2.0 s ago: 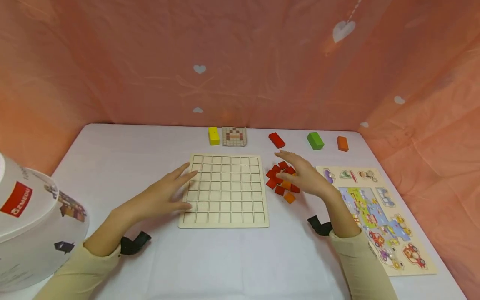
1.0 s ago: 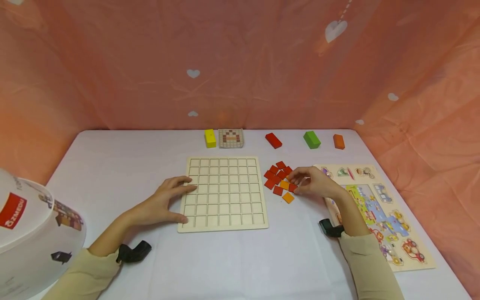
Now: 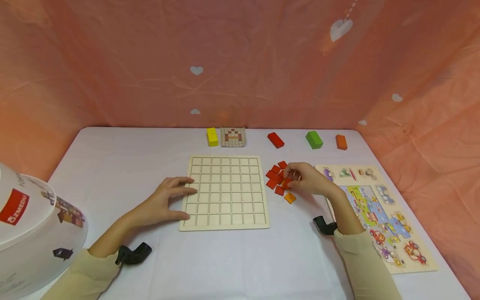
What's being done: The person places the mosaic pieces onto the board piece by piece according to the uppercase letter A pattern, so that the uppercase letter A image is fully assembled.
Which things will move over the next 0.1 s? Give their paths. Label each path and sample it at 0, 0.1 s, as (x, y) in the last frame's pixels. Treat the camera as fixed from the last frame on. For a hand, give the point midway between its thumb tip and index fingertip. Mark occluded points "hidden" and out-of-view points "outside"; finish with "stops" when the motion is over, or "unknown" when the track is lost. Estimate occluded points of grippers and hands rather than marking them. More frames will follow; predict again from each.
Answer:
red square mosaic tile: (289, 181) (273, 173)

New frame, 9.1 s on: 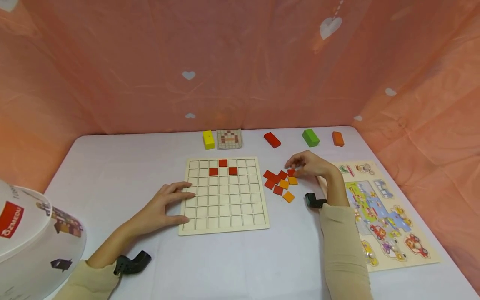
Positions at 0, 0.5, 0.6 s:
red square mosaic tile: (291, 172) (286, 167) (279, 162)
right hand: (287, 171) (279, 167) (276, 166)

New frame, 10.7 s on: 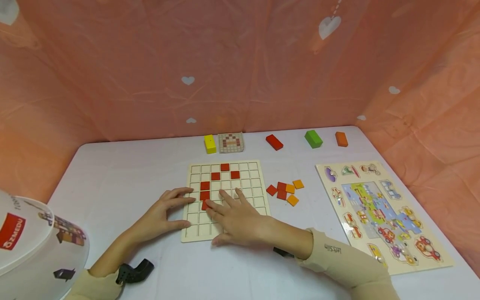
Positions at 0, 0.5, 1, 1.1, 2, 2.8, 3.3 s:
red square mosaic tile: (271, 190) (271, 190) (271, 189) (271, 189) (253, 179) (246, 182) (246, 183)
right hand: (205, 225) (212, 214) (261, 189) (262, 190) (248, 177) (241, 178) (241, 174)

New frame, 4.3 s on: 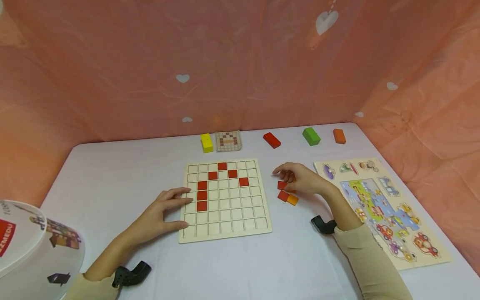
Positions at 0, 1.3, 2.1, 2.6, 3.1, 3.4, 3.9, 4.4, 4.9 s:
red square mosaic tile: (282, 185) (246, 190) stops
red square mosaic tile: (283, 196) (283, 196) (283, 196) (283, 196) (281, 197) (281, 198) (270, 195) (248, 200) (246, 201)
right hand: (275, 182) (241, 188) (244, 189) (269, 191) (271, 196) (271, 198) (264, 198) (244, 199) (244, 197)

